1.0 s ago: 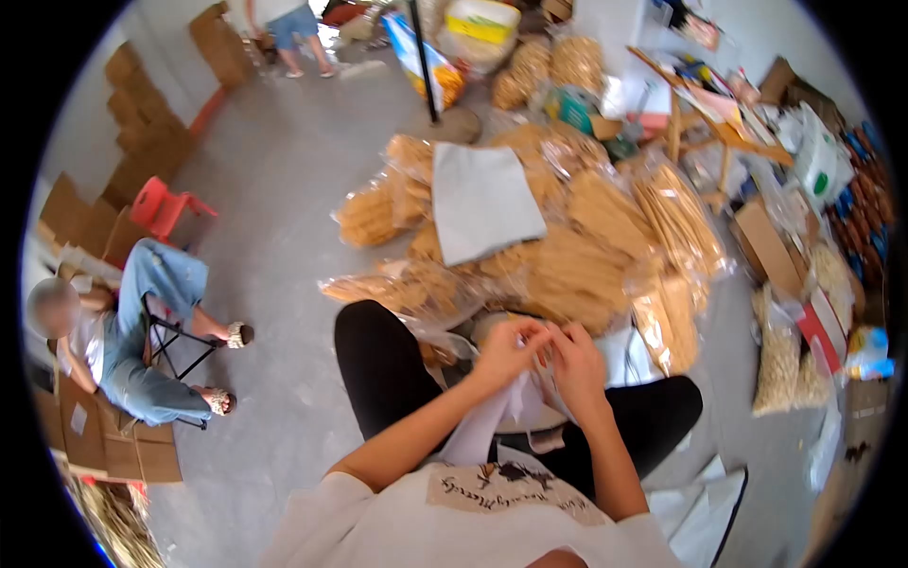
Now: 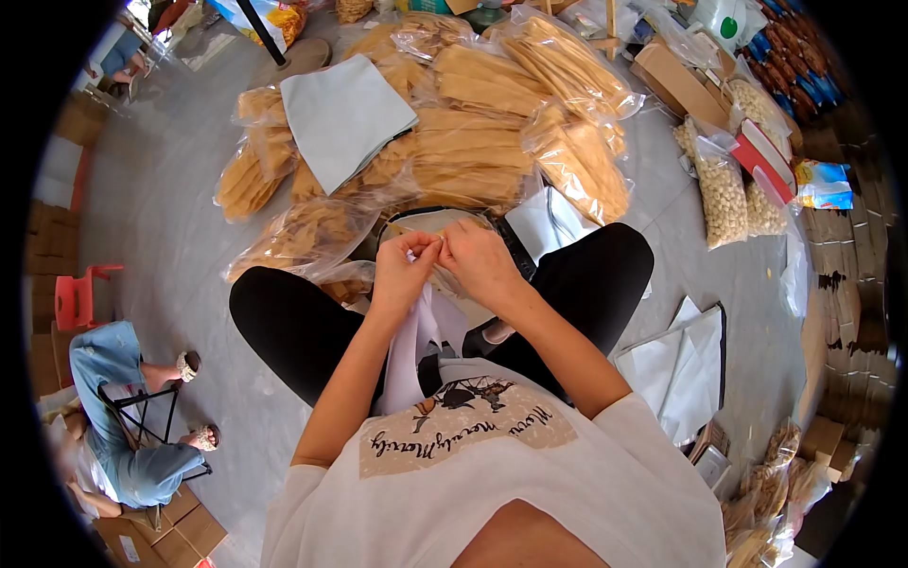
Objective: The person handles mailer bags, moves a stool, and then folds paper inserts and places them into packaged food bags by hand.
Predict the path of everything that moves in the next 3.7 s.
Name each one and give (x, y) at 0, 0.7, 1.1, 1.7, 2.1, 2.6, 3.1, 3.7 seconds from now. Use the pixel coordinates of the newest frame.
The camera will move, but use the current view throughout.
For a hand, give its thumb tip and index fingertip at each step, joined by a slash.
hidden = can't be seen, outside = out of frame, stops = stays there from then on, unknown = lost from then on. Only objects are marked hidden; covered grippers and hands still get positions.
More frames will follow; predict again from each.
yellow and white printed label: (453, 281) (453, 280) (461, 282) (471, 284) (462, 226) (461, 222) (464, 115) (457, 134)
bunch of white backing papers: (416, 334) (418, 342) (418, 341) (427, 292) (400, 279) (408, 279) (445, 206) (446, 235)
left hand: (436, 246)/(440, 248) (440, 243)/(444, 245) (437, 244)/(439, 246) (407, 240)/(410, 241) (418, 215)/(425, 198) (447, 233)/(449, 194) (432, 181)/(437, 191) (438, 228)/(446, 229)
right hand: (442, 246)/(453, 242) (451, 243)/(456, 240) (447, 246)/(453, 242) (492, 213)/(498, 212) (499, 213)/(493, 206) (486, 185)/(475, 184) (480, 119)/(483, 122) (460, 142)/(463, 118)

